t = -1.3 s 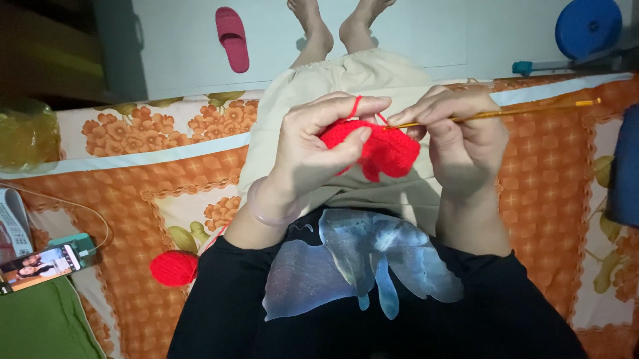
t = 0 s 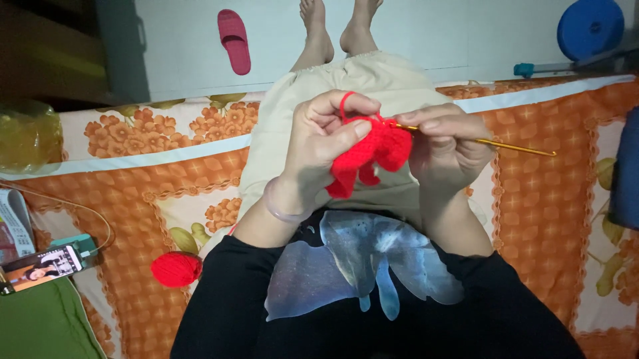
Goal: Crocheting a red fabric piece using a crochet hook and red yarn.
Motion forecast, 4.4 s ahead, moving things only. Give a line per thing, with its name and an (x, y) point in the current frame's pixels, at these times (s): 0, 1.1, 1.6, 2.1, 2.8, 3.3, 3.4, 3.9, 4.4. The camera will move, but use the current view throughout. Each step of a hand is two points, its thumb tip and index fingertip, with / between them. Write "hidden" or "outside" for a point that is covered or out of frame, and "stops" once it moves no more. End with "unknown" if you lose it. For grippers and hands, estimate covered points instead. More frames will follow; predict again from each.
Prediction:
gold crochet hook: (471, 140) (461, 124) (452, 137) (466, 118) (446, 126) (428, 106) (424, 99) (445, 135) (466, 148)
red crocheted piece: (370, 150) (377, 144) (381, 139) (380, 152) (390, 145) (397, 125) (390, 122) (377, 138) (371, 148)
left hand: (369, 126)/(370, 105) (383, 131)/(380, 93) (396, 136)/(391, 104) (355, 142)/(366, 110) (395, 139)/(372, 82) (399, 130)/(393, 102) (389, 106)/(397, 97) (383, 121)/(356, 56) (377, 135)/(365, 70)
right hand: (443, 134)/(427, 128) (430, 126)/(418, 125) (426, 132)/(411, 122) (445, 119)/(428, 123) (440, 122)/(429, 126) (429, 102)/(423, 85) (418, 99)/(410, 82) (418, 128)/(409, 116) (426, 134)/(415, 130)

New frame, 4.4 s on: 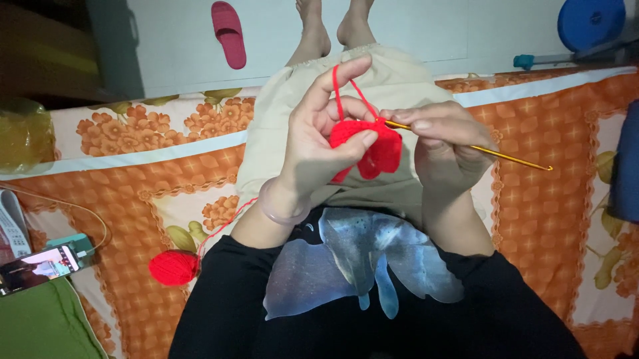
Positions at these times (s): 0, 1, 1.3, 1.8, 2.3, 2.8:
gold crochet hook: (467, 146) (442, 126) (457, 112) (472, 104) (465, 145) (439, 148)
red crocheted piece: (369, 146) (372, 138) (380, 137) (375, 144) (366, 135) (380, 149)
left hand: (375, 133)/(362, 64) (389, 131)/(375, 77) (381, 129)/(378, 77) (372, 128)/(375, 79) (362, 118)/(373, 85) (387, 127)/(377, 71)
right hand: (426, 132)/(414, 127) (421, 125)/(406, 120) (441, 110)/(425, 111) (442, 108)/(426, 110) (417, 126)/(400, 122) (427, 138)/(416, 130)

